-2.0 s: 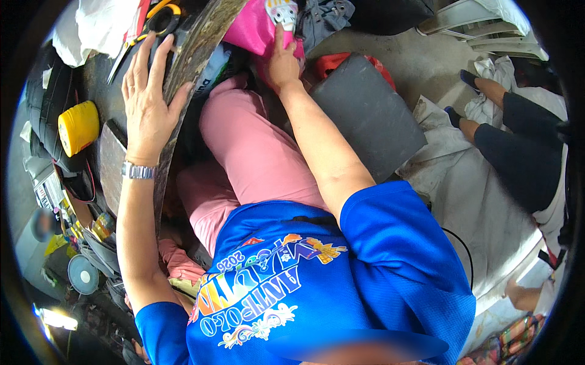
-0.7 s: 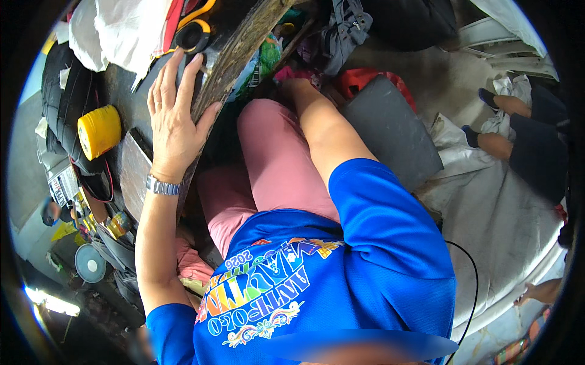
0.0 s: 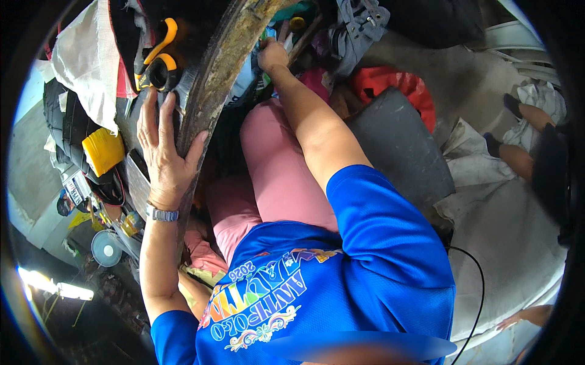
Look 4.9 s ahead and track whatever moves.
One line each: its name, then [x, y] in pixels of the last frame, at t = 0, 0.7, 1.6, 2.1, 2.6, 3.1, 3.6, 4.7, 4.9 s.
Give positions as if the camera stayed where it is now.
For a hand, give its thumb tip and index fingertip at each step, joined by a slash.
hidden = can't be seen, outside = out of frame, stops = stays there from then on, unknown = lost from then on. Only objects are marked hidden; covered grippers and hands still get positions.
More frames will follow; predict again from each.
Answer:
light blue printed tote bag: [249, 73] [247, 82] [258, 63] [255, 58] [261, 58] [265, 58] [270, 58] hidden hidden
left hand: [201, 132]/[171, 93] [219, 161]/[202, 149] [257, 112]/[258, 106] [253, 117]/[254, 110] [256, 117]/[255, 108] [255, 112]/[259, 105] [258, 117]/[261, 109] [228, 109]/[235, 101] [221, 109]/[226, 101]
right hand: [256, 52]/[266, 44] [270, 82]/[267, 81] [291, 83]/[285, 59] [272, 59]/[273, 42] [271, 46]/[273, 43] [262, 81]/[248, 72] [267, 78]/[253, 70] [255, 99]/[251, 91] [254, 102]/[250, 93]

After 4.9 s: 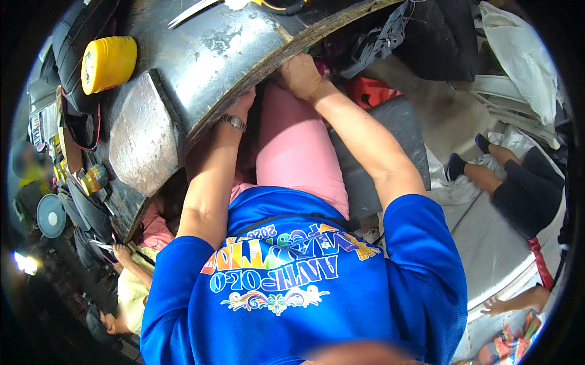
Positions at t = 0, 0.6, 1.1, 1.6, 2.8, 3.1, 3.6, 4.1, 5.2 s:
light blue printed tote bag: hidden hidden hidden hidden hidden hidden [353, 55] [401, 40] [382, 113]
stack of teal and black fabric pieces: hidden hidden hidden hidden [274, 93] [273, 94] [299, 95] [316, 112] [305, 306]
left hand: [226, 72]/[233, 66] [210, 74]/[224, 58] [211, 101]/[217, 91] [215, 103]/[221, 92] [239, 99]/[246, 92] [240, 88]/[249, 83] [280, 102]/[281, 91] [303, 107]/[313, 94] [310, 290]/[337, 264]
right hand: [273, 73]/[270, 64] [289, 68]/[299, 41] [301, 23]/[299, 14] [281, 37]/[266, 42] [292, 34]/[303, 19] [302, 44]/[308, 29] [352, 51]/[350, 47] [420, 22]/[412, 28] [436, 225]/[432, 229]

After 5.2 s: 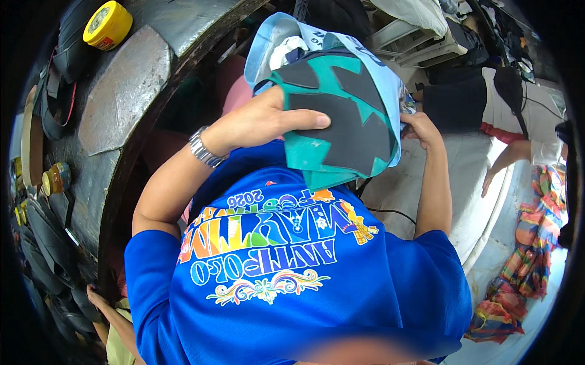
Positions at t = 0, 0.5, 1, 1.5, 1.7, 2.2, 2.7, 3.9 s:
light blue printed tote bag: [311, 59] [309, 70] [298, 49] [306, 59] [314, 80] [309, 70] stops
stack of teal and black fabric pieces: [336, 119] [364, 132] [339, 104] [349, 126] [362, 135] stops
navy fabric tie strip: [315, 55] [313, 91] [304, 79] [291, 62] [291, 62] [311, 74] [295, 63] [293, 54]
left hand: [330, 119]/[336, 99] [395, 146]/[390, 142] [329, 67]/[340, 71] [288, 140]/[300, 156] [289, 62]/[292, 68] [310, 82]/[319, 80] [306, 76]/[302, 76] [300, 60]/[295, 59]
right hand: [398, 111]/[398, 123] [391, 83]/[391, 73] [397, 94]/[387, 70] [394, 132]/[380, 113] [387, 128]/[388, 126] [334, 74]/[324, 58] [327, 72]/[317, 51] [319, 63]/[309, 40]

